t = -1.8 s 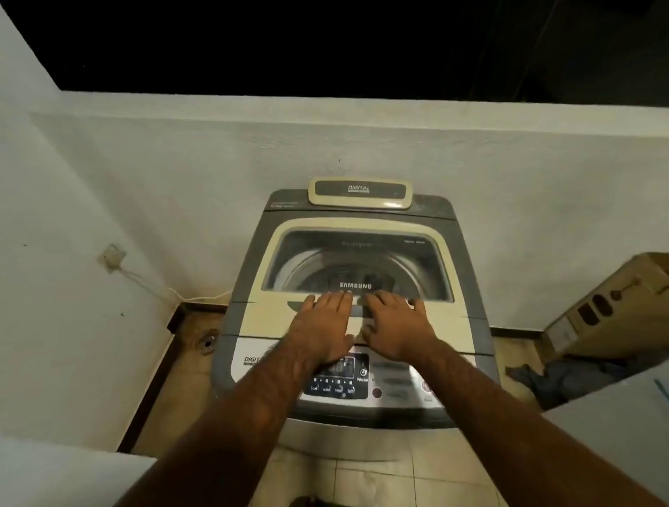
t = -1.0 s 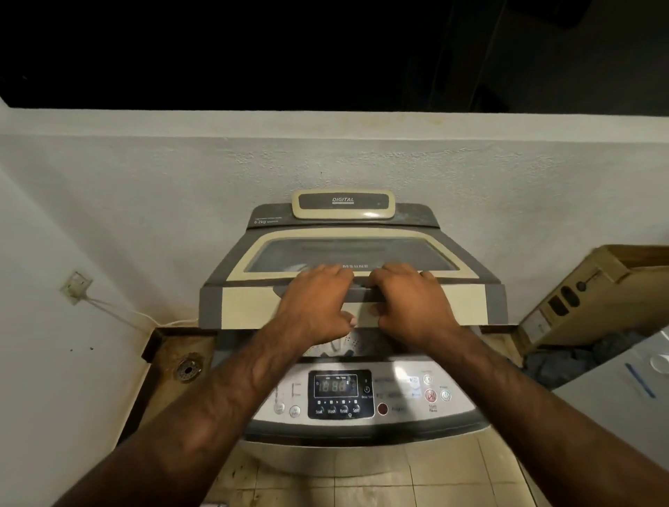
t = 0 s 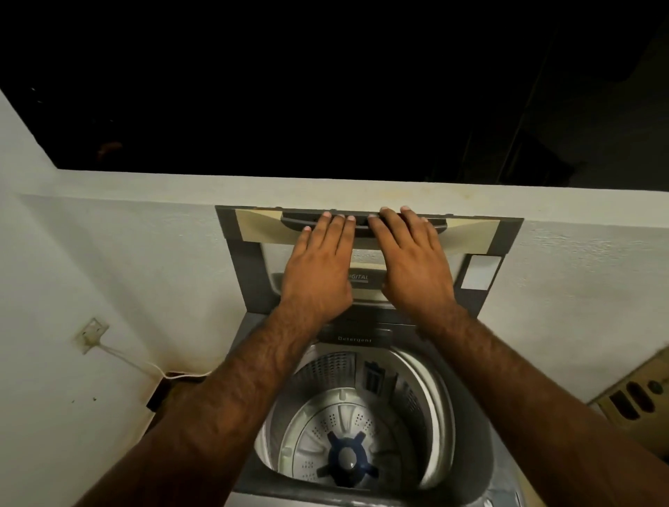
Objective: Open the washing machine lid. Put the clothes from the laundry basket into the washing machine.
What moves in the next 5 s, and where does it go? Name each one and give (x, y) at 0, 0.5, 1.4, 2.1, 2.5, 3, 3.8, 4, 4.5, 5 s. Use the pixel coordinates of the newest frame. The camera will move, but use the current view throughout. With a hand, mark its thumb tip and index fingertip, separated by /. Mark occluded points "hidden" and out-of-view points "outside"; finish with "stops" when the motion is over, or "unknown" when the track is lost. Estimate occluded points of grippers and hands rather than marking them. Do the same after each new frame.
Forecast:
left hand: (347, 274)/(349, 212) (348, 282)/(349, 215) (363, 344)/(370, 267) outside outside outside outside outside outside outside
right hand: (389, 276)/(379, 215) (380, 280)/(378, 211) (402, 344)/(413, 262) outside outside outside outside outside outside unknown

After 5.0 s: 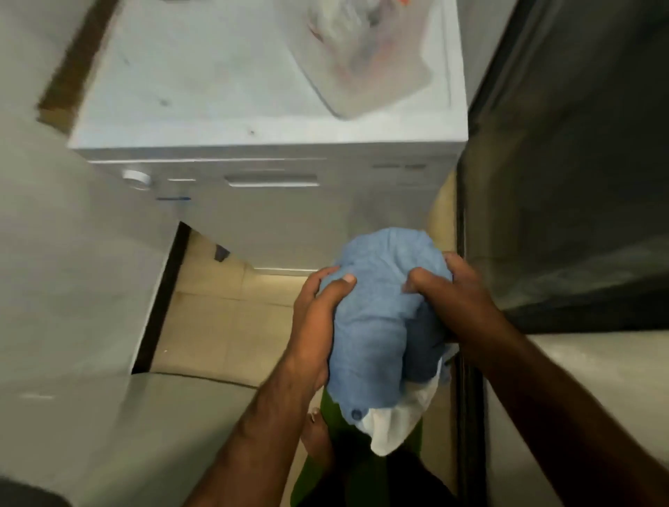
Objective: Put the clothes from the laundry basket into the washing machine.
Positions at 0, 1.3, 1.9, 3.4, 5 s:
light blue and white clothes bundle: (384, 329) outside outside hidden hidden
left hand: (353, 281)/(351, 275) outside outside (379, 315)/(378, 311) unknown
right hand: (404, 280)/(413, 260) outside outside (397, 315)/(392, 306) unknown

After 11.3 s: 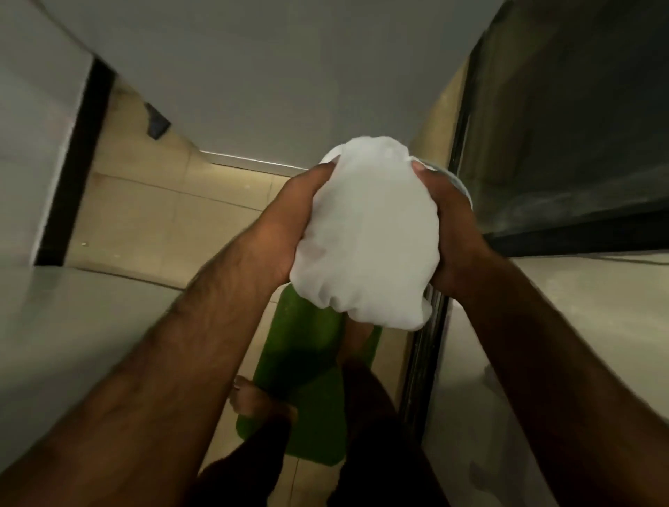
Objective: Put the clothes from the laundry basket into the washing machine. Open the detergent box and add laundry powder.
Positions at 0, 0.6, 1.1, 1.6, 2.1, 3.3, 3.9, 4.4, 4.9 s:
white garment: (366, 232) outside outside outside outside stops

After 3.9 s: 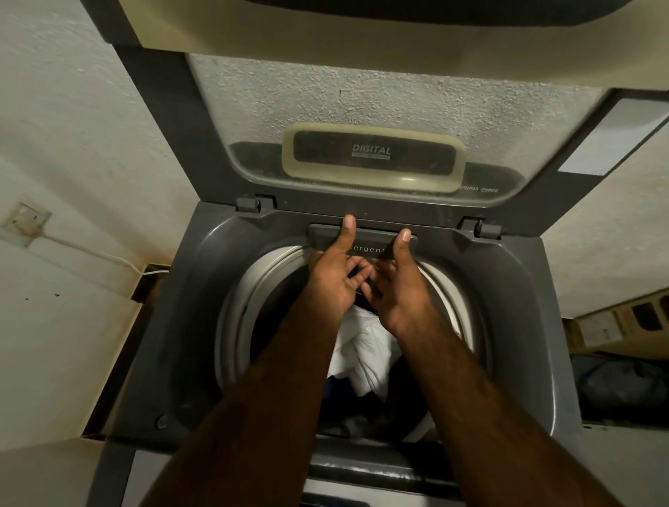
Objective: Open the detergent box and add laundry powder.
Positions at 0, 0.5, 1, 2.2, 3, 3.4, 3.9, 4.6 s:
grey detergent drawer: (363, 243) (359, 254) (359, 258) (365, 249) stops
left hand: (354, 218)/(352, 237) (352, 238)/(347, 257) (351, 257)/(349, 271) outside unknown
right hand: (402, 229)/(370, 244) (400, 250)/(368, 266) (399, 268)/(371, 284) outside unknown

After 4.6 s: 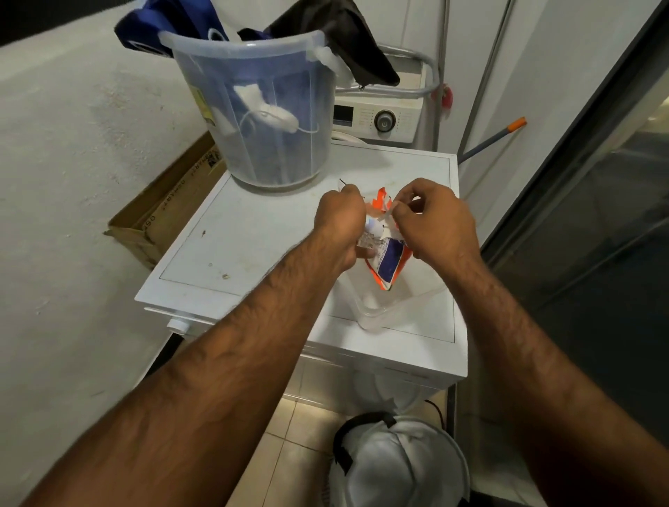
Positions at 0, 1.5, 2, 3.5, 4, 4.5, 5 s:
orange and white laundry powder packet: (382, 238) hidden hidden hidden outside outside outside
metal spoon: (397, 206) hidden hidden hidden hidden hidden outside

